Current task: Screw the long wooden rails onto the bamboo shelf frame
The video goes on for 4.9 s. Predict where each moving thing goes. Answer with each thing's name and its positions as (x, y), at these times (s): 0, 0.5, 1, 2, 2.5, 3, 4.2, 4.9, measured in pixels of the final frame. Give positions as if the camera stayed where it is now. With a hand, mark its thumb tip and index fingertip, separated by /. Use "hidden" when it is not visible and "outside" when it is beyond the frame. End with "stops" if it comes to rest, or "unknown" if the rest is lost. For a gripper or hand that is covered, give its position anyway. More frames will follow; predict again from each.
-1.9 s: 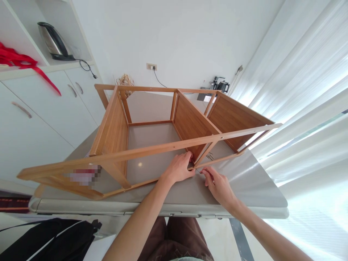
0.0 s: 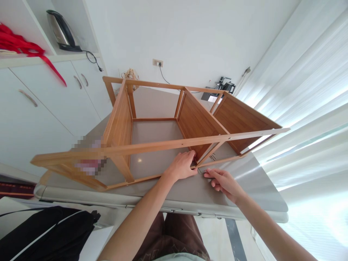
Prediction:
right hand: (206, 169)/(205, 174) (208, 171)/(208, 174) (207, 173)/(204, 174) (205, 171)/(203, 173) (206, 170)/(205, 170) (208, 173)/(202, 173) stops

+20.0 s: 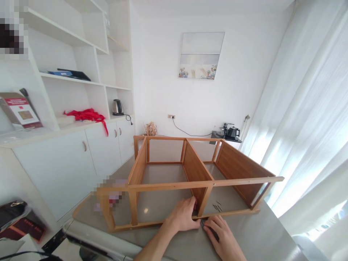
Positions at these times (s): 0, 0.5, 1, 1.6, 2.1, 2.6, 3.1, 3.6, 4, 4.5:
small metal hex key: (203, 223) (204, 217) (206, 219) (207, 218) (204, 223) stops
right hand: (208, 225)/(205, 228) (210, 225)/(205, 220) (211, 221)/(209, 213) (210, 221)/(209, 219) (205, 222)/(205, 227) (205, 222)/(205, 226) (205, 223)/(204, 225) (204, 227)/(200, 224) (204, 224)/(203, 224) (205, 222)/(207, 217)

